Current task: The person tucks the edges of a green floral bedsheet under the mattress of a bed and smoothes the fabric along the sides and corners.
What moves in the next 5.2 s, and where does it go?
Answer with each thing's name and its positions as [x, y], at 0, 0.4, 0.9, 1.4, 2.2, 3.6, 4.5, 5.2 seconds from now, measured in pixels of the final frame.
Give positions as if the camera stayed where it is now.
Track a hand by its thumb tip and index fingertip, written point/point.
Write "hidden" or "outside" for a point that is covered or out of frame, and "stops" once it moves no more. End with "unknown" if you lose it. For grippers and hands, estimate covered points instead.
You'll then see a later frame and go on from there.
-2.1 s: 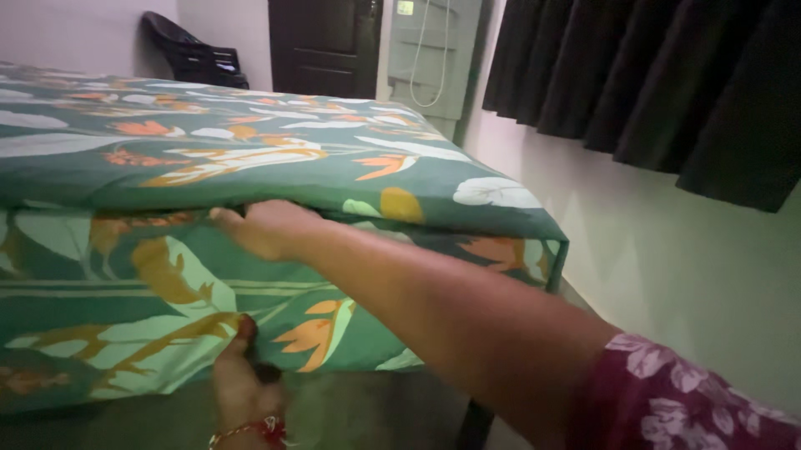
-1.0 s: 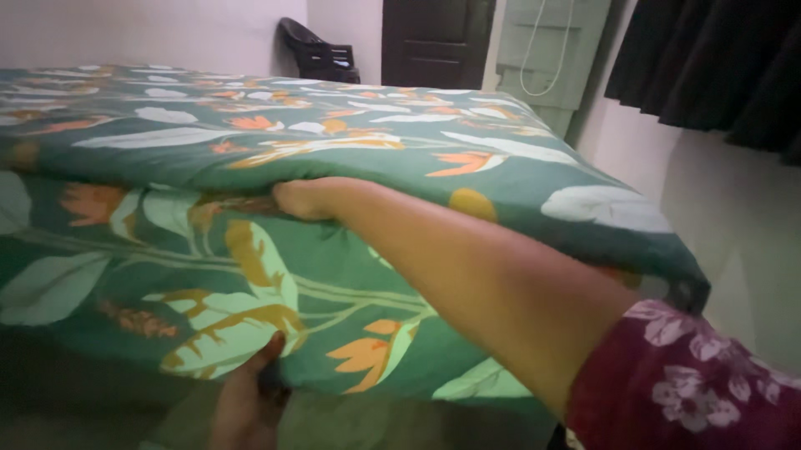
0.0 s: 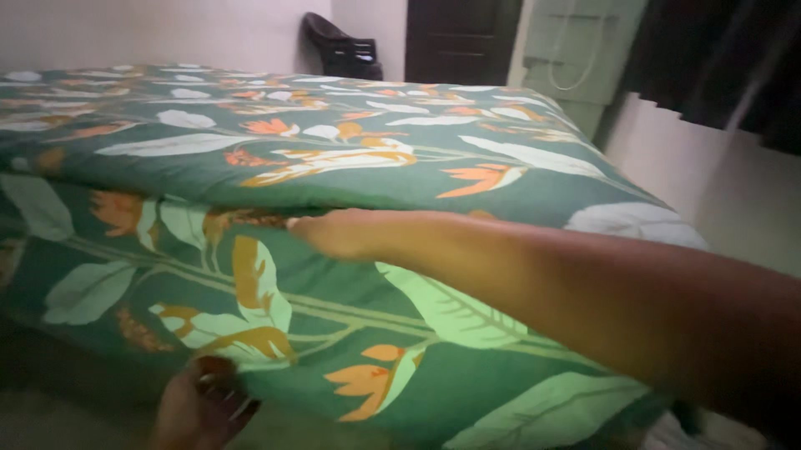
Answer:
green floral bedsheet: [325, 194] [325, 216] [339, 216] [369, 212] [378, 200] [369, 200] [356, 183] [355, 219]
left hand: [215, 359]/[224, 367] [237, 342]/[249, 344] [203, 264]/[192, 262] [321, 233]/[318, 229] [286, 198]/[267, 208] [282, 187]/[270, 189] [279, 219]/[274, 219] [344, 221]/[347, 185]
right hand: [293, 224]/[318, 232] [306, 265]/[341, 229] [366, 256]/[341, 243] [352, 280]/[366, 240] [324, 279]/[353, 234] [346, 304]/[346, 225] [336, 238]/[329, 208] [374, 267]/[370, 203]

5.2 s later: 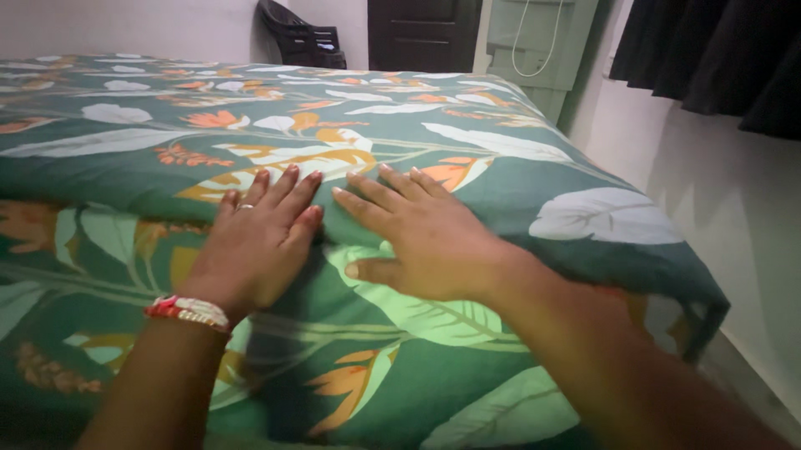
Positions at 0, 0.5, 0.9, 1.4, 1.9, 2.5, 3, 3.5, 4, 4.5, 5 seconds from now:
green floral bedsheet: [325, 212] [328, 190] [291, 197] [217, 190] [162, 209] [159, 214] [164, 175] [184, 162] [285, 163] [310, 181] [320, 191]
left hand: [312, 216]/[314, 173] [325, 223]/[332, 172] [269, 225]/[257, 172] [193, 235]/[151, 175] [126, 220]/[144, 192] [141, 208]/[138, 192] [100, 216]/[76, 184] [89, 212]/[71, 201] [97, 178]/[97, 186] [154, 199]/[151, 197] [192, 177]/[191, 203]
right hand: [352, 269]/[342, 192] [363, 213]/[367, 164] [329, 225]/[331, 172] [226, 270]/[217, 197] [176, 226]/[213, 169] [158, 199]/[222, 180] [19, 178]/[57, 192] [65, 196]/[55, 185] [211, 212]/[188, 179] [192, 186]/[167, 165] [162, 188]/[147, 176]

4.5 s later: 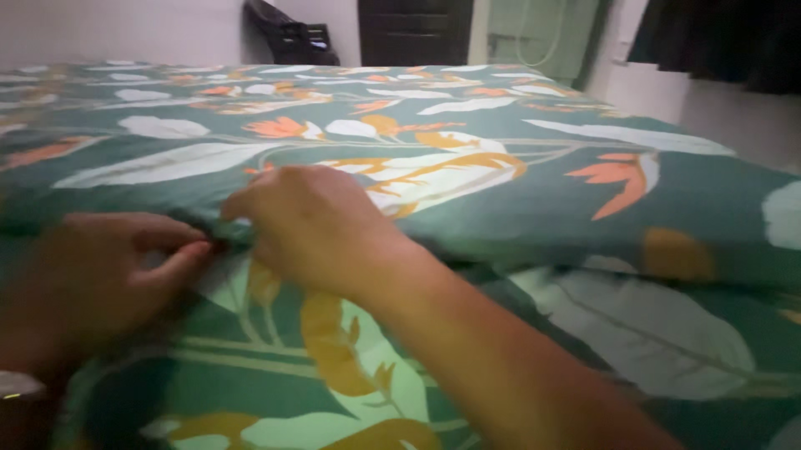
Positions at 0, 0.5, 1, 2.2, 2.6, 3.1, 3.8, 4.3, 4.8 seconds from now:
green floral bedsheet: [400, 219] [414, 231] [425, 238] [281, 224] [221, 224] [275, 211] [192, 271] [123, 288] [115, 220]
left hand: [204, 252]/[197, 246] [248, 218]/[243, 247] [235, 217]/[231, 236] [89, 246]/[95, 250] [74, 244]/[76, 236] [87, 274]/[57, 247] [94, 281]/[43, 242] outside outside
right hand: [265, 241]/[229, 213] [233, 253]/[211, 237] [211, 322]/[256, 296] [136, 295]/[181, 253] [91, 264]/[131, 253] [78, 245]/[133, 252] [15, 225]/[110, 221] [9, 251]/[120, 260] outside

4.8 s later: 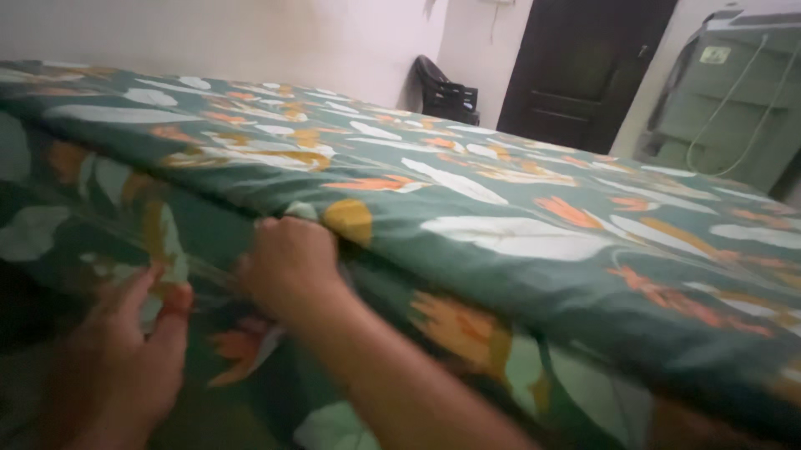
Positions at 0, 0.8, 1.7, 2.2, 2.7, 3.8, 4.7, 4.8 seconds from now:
green floral bedsheet: [376, 231] [363, 196] [278, 206] [272, 199] [292, 194] [313, 212] [269, 198] [276, 199]
left hand: [184, 290]/[153, 275] [223, 222]/[224, 214] [199, 198]/[204, 209] [194, 196]/[207, 204] [205, 193]/[216, 197] [184, 204]/[178, 207] [190, 152]/[207, 143] [196, 161]/[217, 157]
right hand: [243, 262]/[268, 255] [234, 234]/[240, 234] [198, 215]/[225, 216] [211, 194]/[233, 208] [205, 205]/[230, 232] [154, 243]/[210, 209] [206, 166]/[232, 151] [207, 192]/[230, 171]

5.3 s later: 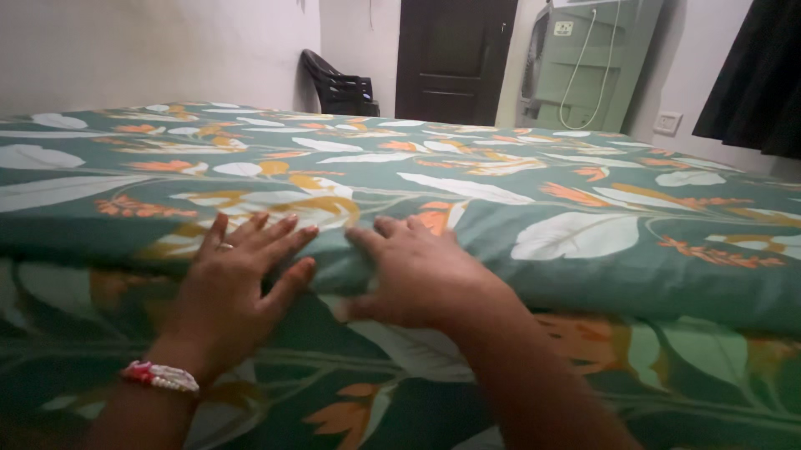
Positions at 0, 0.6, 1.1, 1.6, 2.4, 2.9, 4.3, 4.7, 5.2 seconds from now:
green floral bedsheet: [400, 262] [429, 265] [424, 253] [378, 262] [346, 272] [310, 272] [297, 270] [270, 269] [212, 262]
left hand: [306, 258]/[303, 214] [318, 250]/[316, 225] [310, 268]/[287, 215] [229, 260]/[192, 201] [109, 258]/[90, 285] [105, 271]/[110, 259] [121, 260]/[36, 240] [146, 272]/[73, 222] [68, 288]/[39, 232]
right hand: [328, 288]/[340, 225] [397, 320]/[383, 262] [326, 361]/[328, 248] [242, 348]/[272, 234] [186, 400]/[201, 304] [187, 378]/[185, 303] [188, 357]/[188, 307] [183, 363]/[181, 284] [99, 343]/[86, 256]

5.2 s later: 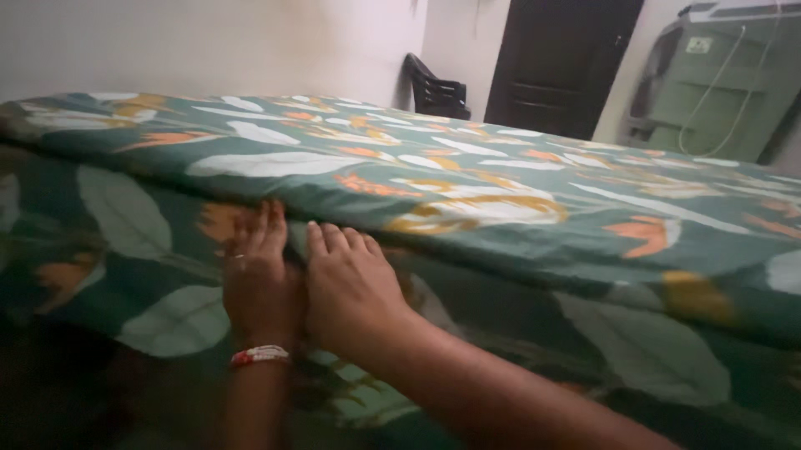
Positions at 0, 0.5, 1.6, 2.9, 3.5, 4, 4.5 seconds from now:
green floral bedsheet: [400, 244] [366, 230] [393, 241] [353, 216] [328, 207] [267, 202] [262, 213]
left hand: [287, 247]/[273, 198] [267, 265]/[243, 218] [248, 337]/[242, 247] [269, 257]/[272, 209] [250, 213]/[253, 215] [225, 213]/[232, 210] [222, 206]/[224, 203]
right hand: [316, 298]/[314, 222] [267, 262]/[294, 225] [304, 233]/[305, 229] [266, 251]/[264, 238] [237, 240]/[260, 239] [228, 247]/[264, 226] [239, 241]/[277, 218]

